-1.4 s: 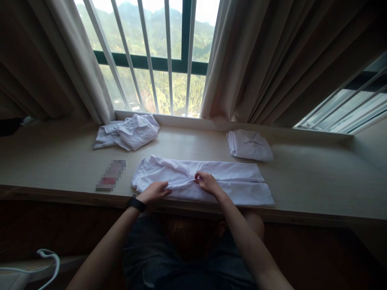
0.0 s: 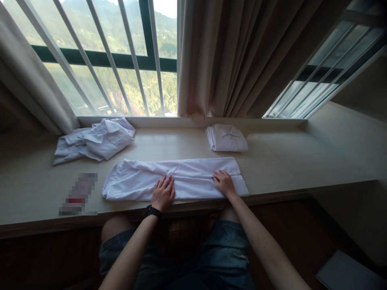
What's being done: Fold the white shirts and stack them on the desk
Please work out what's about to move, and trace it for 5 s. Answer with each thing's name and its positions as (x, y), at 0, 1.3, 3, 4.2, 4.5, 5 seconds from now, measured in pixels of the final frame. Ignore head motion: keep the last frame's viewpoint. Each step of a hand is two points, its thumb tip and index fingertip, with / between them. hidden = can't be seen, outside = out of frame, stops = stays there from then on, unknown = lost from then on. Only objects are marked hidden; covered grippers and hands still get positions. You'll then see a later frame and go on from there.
left hand: (174, 189)/(176, 178) (173, 180)/(169, 174) (174, 179)/(174, 177) unknown
right hand: (216, 177)/(213, 175) (233, 173)/(238, 172) (237, 173)/(236, 170) (238, 174)/(236, 172) (237, 173)/(236, 172) (236, 174)/(239, 172)

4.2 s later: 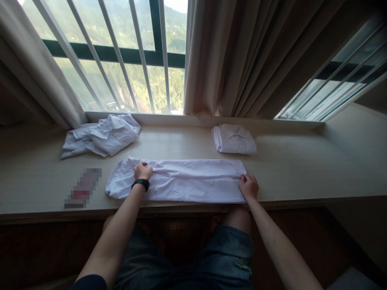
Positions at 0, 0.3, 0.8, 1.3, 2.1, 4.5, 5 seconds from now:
white collared shirt: (178, 180) (178, 180) (177, 181) (174, 181) (174, 181) (155, 182) (156, 181)

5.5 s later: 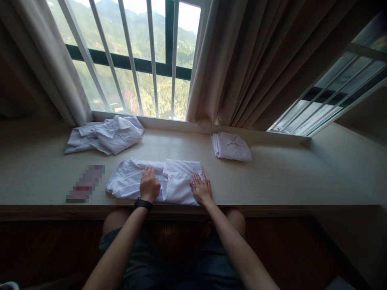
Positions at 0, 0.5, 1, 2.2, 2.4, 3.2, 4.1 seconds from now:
white collared shirt: (160, 180) (161, 181) (161, 182) (165, 181) (165, 180) (165, 181) (165, 191)
left hand: (158, 176)/(158, 167) (182, 187)/(184, 177) (181, 187)/(184, 177) (177, 196)/(176, 197) (182, 195)/(180, 187) (172, 188)/(172, 186) (123, 208)/(108, 205)
right hand: (192, 183)/(193, 175) (197, 176)/(198, 169) (199, 164)/(200, 165) (183, 164)/(183, 163) (196, 160)/(193, 160) (178, 163)/(177, 156) (168, 199)/(165, 191)

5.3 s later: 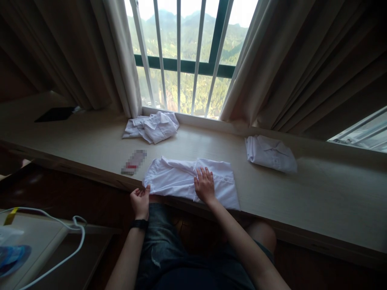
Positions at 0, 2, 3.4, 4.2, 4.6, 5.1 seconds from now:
white collared shirt: (191, 181) (218, 181) (217, 179) stops
left hand: (149, 185)/(141, 186) (213, 167)/(211, 159) (206, 169)/(199, 159) (201, 177)/(198, 177) (197, 177)/(193, 167) (209, 177)/(210, 168)

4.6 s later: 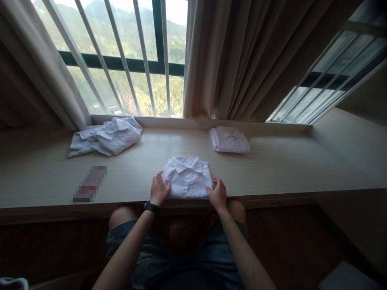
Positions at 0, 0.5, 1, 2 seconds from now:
left hand: (169, 181)/(163, 171) (181, 177)/(180, 168) (176, 174)/(178, 172) (188, 181)/(187, 170)
right hand: (207, 185)/(214, 177) (192, 177)/(193, 168) (193, 176)/(190, 173) (187, 176)/(189, 167)

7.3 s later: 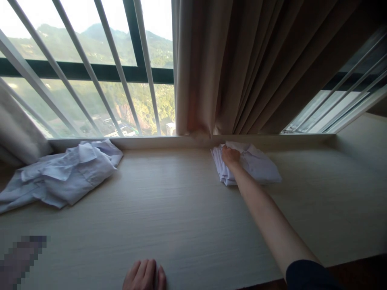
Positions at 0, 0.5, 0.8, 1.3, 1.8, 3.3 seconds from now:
right hand: (226, 151)/(226, 150) (220, 151)/(223, 146) (209, 163)/(207, 157) (211, 191)/(207, 187) (208, 201)/(206, 200) unknown

